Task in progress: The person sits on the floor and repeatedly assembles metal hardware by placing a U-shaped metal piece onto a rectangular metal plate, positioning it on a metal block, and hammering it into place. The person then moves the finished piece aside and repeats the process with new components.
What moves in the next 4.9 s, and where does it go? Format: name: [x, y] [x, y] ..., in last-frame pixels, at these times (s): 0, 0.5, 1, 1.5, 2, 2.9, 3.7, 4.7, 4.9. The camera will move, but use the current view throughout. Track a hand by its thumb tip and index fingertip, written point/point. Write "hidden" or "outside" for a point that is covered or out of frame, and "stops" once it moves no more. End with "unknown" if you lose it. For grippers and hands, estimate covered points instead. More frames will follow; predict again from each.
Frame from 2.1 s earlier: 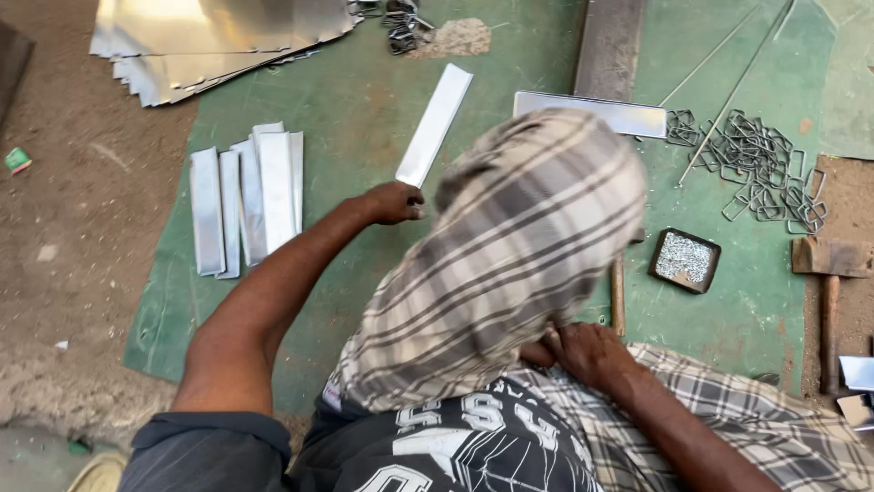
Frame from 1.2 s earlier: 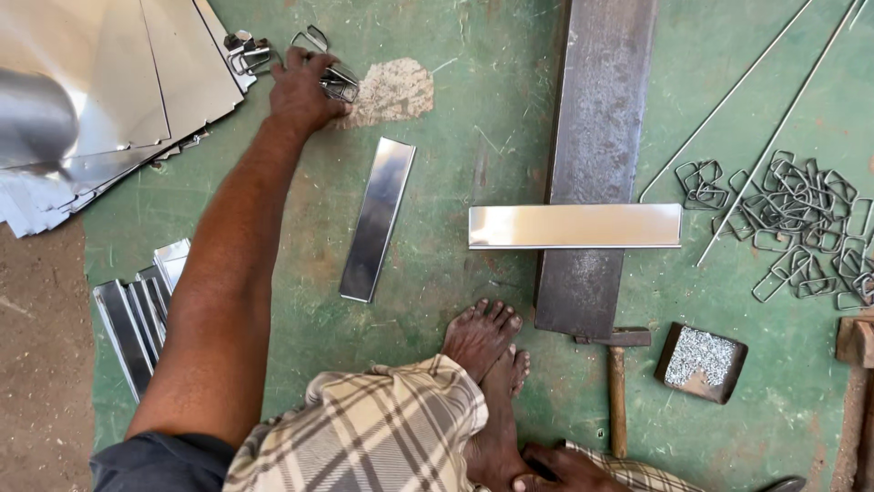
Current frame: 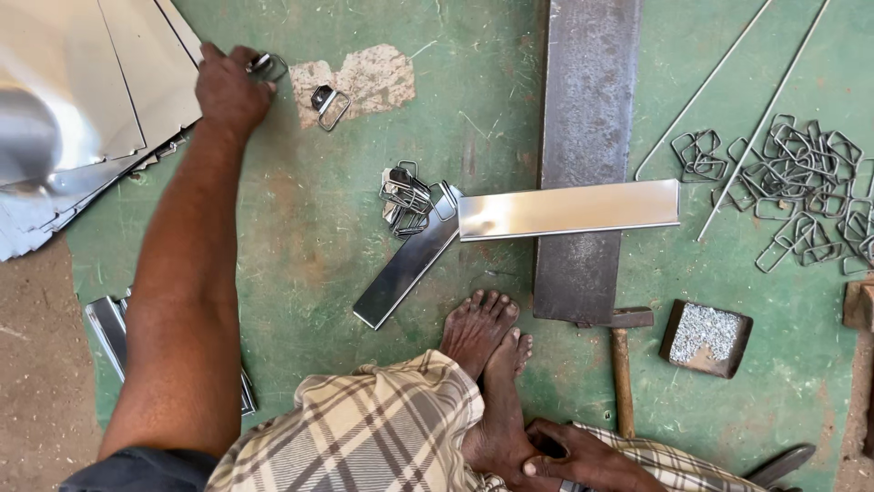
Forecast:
rectangular metal plate: [568, 210] [568, 210] [568, 210] [555, 204] stops
wire handle with bracket: [265, 66] [383, 124] [549, 207] [568, 217] [560, 218] [564, 216] stops
left hand: [277, 85]/[253, 50] [354, 164]/[346, 150] [544, 233]/[549, 187] [526, 241]/[546, 211] [511, 235]/[548, 213] [517, 226]/[547, 213] [523, 220]/[549, 208] [525, 229]/[550, 212] [524, 229]/[552, 213]
right hand: [530, 459]/[531, 432] [518, 461]/[524, 429] [550, 299]/[589, 260] [582, 237]/[567, 218] [586, 235]/[570, 214] [588, 246]/[588, 221] [703, 336]/[713, 336] [592, 235]/[595, 231] [592, 237]/[594, 231]

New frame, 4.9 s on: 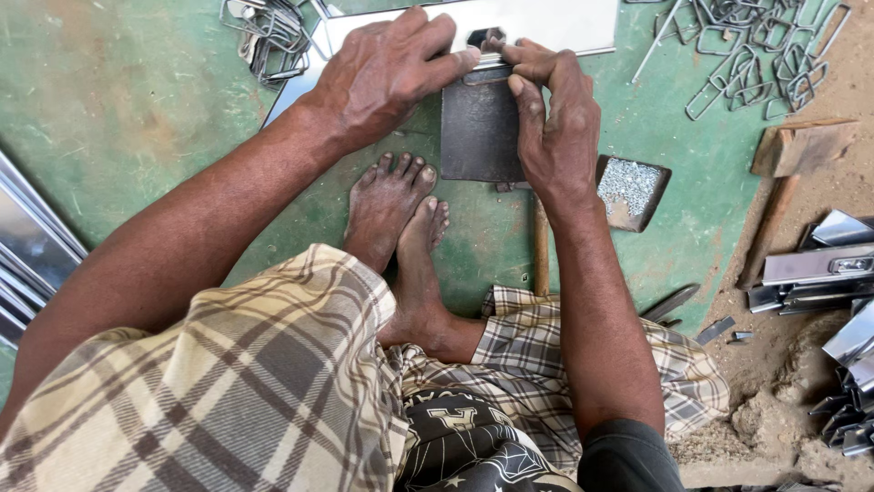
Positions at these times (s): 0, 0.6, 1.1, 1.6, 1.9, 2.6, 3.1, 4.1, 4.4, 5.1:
rectangular metal plate: [471, 30] [470, 31] [489, 26] [487, 45] [482, 40] [471, 43] [469, 42] [478, 40] [478, 38] [466, 45]
small wooden-handled hammer: [541, 239] [541, 239] [541, 239] [538, 215] [557, 216] [654, 165] [603, 152] [858, 383] [579, 172] [529, 253]
wire handle with bracket: [486, 52] [487, 51] [491, 25] [488, 44] [489, 65] [489, 61] [487, 62] [496, 61] [494, 60] [485, 66]
left hand: [435, 73]/[468, 49] [434, 65]/[459, 49] [427, 60]/[433, 34] [412, 75]/[446, 50] [425, 53]/[461, 55] [425, 74]/[462, 56] [434, 77]/[463, 57] [445, 76]/[471, 56] [442, 79]/[469, 58] [402, 79]/[429, 65]
right hand: [514, 79]/[516, 70] [548, 162]/[552, 147] [490, 66]/[498, 49] [531, 244]/[551, 226] [567, 235]/[551, 254] [623, 252]/[590, 223] [587, 186]/[595, 179] [737, 347]/[696, 269] [577, 213]/[568, 229] [604, 192]/[610, 178]

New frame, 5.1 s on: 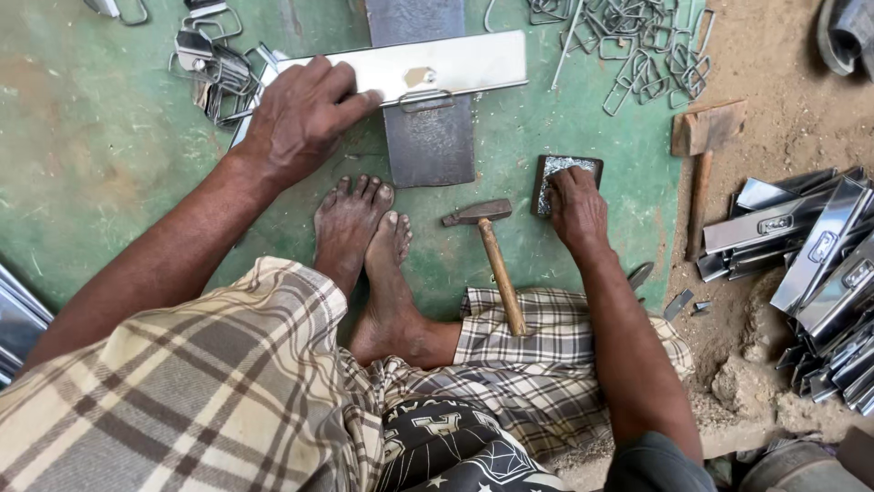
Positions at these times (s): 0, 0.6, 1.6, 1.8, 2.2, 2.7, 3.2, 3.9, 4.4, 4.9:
rectangular metal plate: [403, 72] [423, 69] [423, 73] stops
small wooden-handled hammer: [494, 256] [494, 256] [523, 230] [578, 185] [582, 165] [533, 160] [539, 155] [511, 133] [486, 127] [478, 126]
wire handle with bracket: [423, 89] [443, 87] [441, 88] [443, 90] [444, 91] [444, 89] [442, 90] [446, 89] stops
left hand: [350, 108]/[373, 93] [374, 110]/[391, 99] [373, 109]/[385, 96] [367, 117]/[390, 97] [374, 122]/[392, 101] [376, 125]/[394, 97] [374, 124]/[392, 98] [376, 125]/[396, 98] stops
right hand: [554, 192]/[557, 178] [516, 183]/[514, 176] [521, 272]/[531, 261] [553, 252]/[546, 225] [561, 245]/[532, 220] [528, 225]/[514, 221] [530, 219]/[515, 214] [506, 190]/[508, 196] [496, 172]/[493, 194] [510, 174]/[508, 190]

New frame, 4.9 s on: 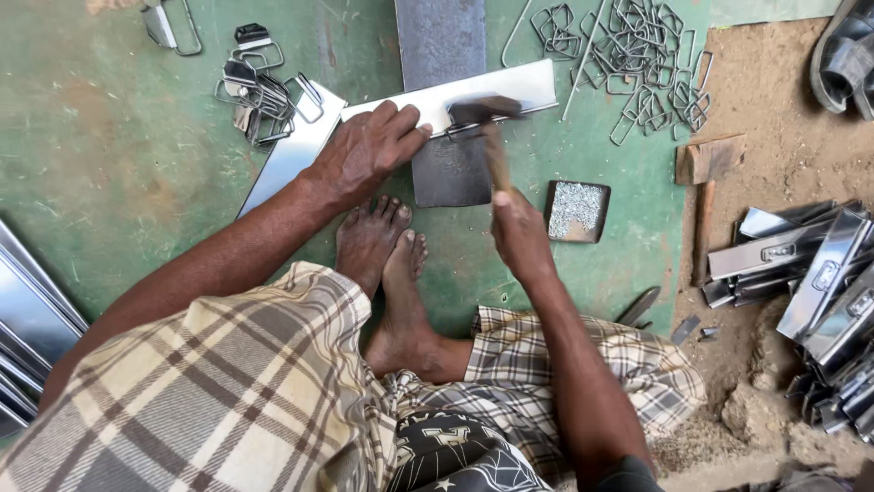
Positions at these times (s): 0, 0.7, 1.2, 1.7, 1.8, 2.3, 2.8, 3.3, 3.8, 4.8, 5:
rectangular metal plate: [448, 104] [514, 162] [559, 172] [571, 228] [598, 239] outside hidden hidden hidden hidden hidden
rectangular metal plate: [288, 154] [288, 154] [288, 154] [305, 157] [316, 175] [329, 92] [535, 117] [528, 192] stops
small wooden-handled hammer: [494, 152] [519, 225] stops
wire handle with bracket: [466, 123] [511, 171] [577, 163] [581, 220] [609, 230] outside hidden hidden hidden hidden hidden
left hand: [400, 150]/[422, 124] [437, 200]/[463, 184] [426, 208]/[443, 186] [353, 221]/[350, 194] [329, 203]/[324, 176] [297, 157]/[290, 123] [385, 118]/[390, 72] [302, 122]/[300, 71] [165, 112]/[133, 58] unknown
right hand: [522, 197]/[520, 212] [518, 237]/[522, 203] [562, 166]/[560, 160] [574, 278]/[570, 262] [601, 287]/[596, 271] [849, 421]/[864, 432] outside [386, 214]/[399, 202] [398, 230]/[396, 218] [399, 343]/[414, 322] [444, 267]/[449, 242]

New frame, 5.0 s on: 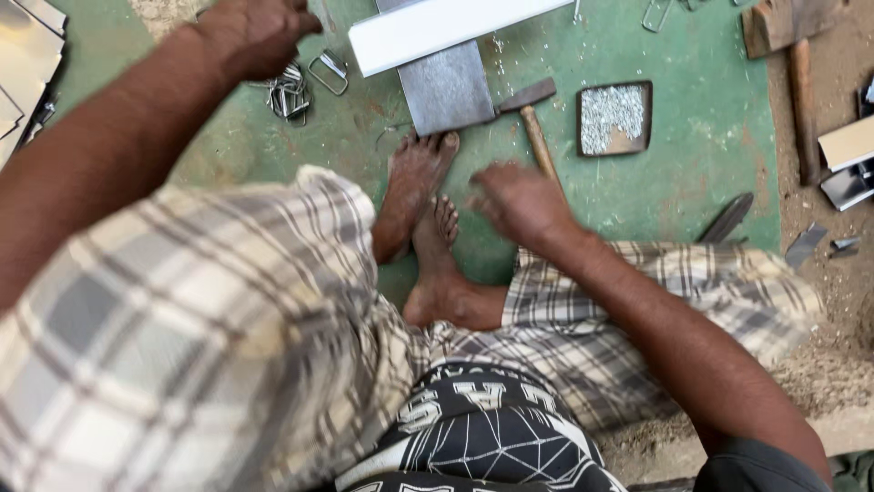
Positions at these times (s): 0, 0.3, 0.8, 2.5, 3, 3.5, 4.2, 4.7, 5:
rectangular metal plate: [457, 23] outside outside outside outside outside [372, 6] [388, 18] [397, 25]
small wooden-handled hammer: [537, 137] [537, 137] [537, 137] [537, 137] [537, 137] [537, 137] [537, 137] [552, 145] [564, 145]
wire handle with bracket: [328, 72] [337, 97] [388, 153] [445, 53] [442, 54] [446, 54] [453, 60] [458, 64] [461, 66]
left hand: [312, 53]/[343, 29] [340, 76]/[344, 65] [374, 133]/[371, 122] [408, 73]/[429, 55] [407, 68]/[429, 55] [413, 72]/[437, 54] unknown
right hand: [475, 207]/[478, 182] [491, 69]/[480, 49] [457, 81]/[444, 60] [606, 127]/[621, 116] [627, 137]/[639, 134] [650, 132]/[656, 134] [458, 55]/[467, 47] [555, 188]/[572, 164] [581, 171]/[578, 191]

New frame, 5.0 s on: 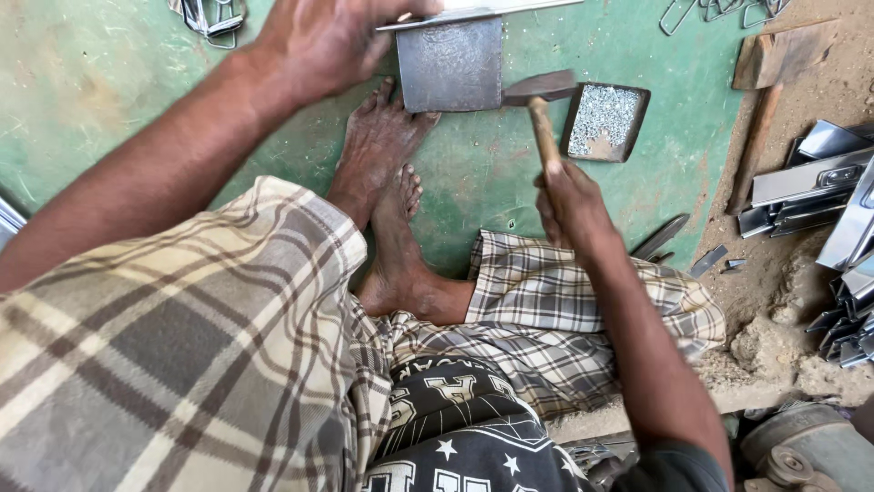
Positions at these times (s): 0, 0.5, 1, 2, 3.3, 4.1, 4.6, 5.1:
rectangular metal plate: [451, 10] outside outside outside outside outside outside outside
small wooden-handled hammer: [545, 134] [535, 73] [533, 73] [569, 27] [514, 216] [514, 216] [514, 216] [528, 185]
wire handle with bracket: [457, 14] [453, 9] [455, 11] outside [438, 0] [459, 7] outside outside
left hand: [386, 31]/[410, 12] [397, 29]/[429, 14] [406, 31]/[439, 2] [398, 27]/outside [357, 24]/[381, 8] [389, 23]/[401, 22] [383, 19]/[408, 6] [389, 20]/[417, 4]
right hand: [555, 166]/[545, 183] [533, 140]/[531, 142] [544, 136]/[528, 159] [569, 94]/[547, 119] [582, 125]/[588, 111] [542, 113]/[541, 104] [479, 44]/outside [523, 221]/[533, 207]

